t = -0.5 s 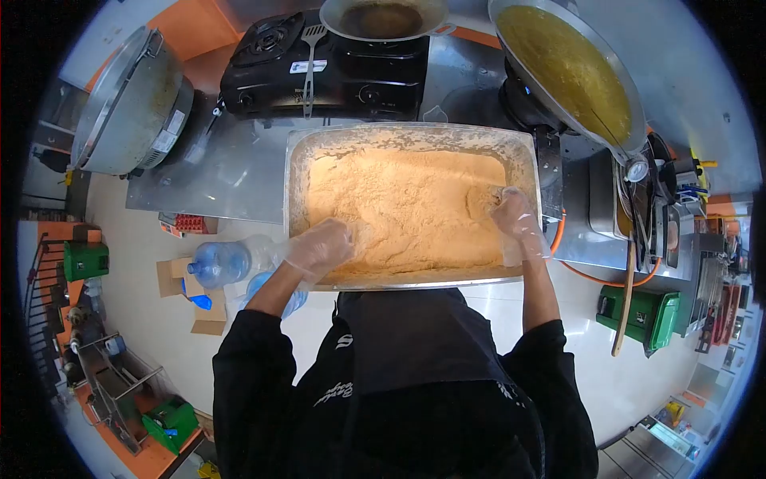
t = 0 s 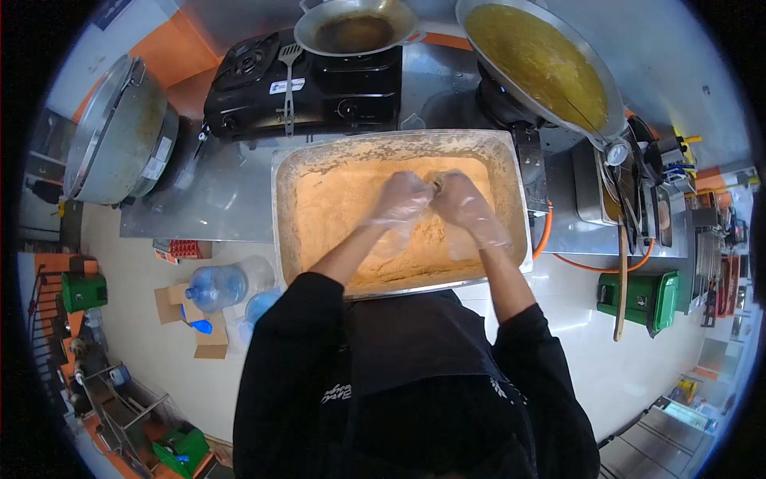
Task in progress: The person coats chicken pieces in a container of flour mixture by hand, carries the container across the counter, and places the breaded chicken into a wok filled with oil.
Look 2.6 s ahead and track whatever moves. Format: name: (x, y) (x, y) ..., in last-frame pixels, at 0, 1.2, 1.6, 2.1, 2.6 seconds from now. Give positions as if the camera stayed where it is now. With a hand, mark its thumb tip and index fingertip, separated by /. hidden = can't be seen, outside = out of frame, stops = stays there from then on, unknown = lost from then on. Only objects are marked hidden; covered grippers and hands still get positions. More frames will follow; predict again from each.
flour-coated chicken piece: (436, 187) (443, 175) (478, 184) (440, 191) (457, 191)
flour-coated chicken piece: (425, 188) (432, 176) (409, 187) (435, 186) (409, 193)
left hand: (428, 190)/(415, 201) (418, 187)/(416, 182) (409, 191)/(402, 185) (442, 194)/(436, 195) (406, 191)/(410, 192)
right hand: (444, 189)/(446, 187) (455, 184)/(455, 179) (483, 192)/(479, 188) (433, 201)/(430, 195) (461, 205)/(454, 192)

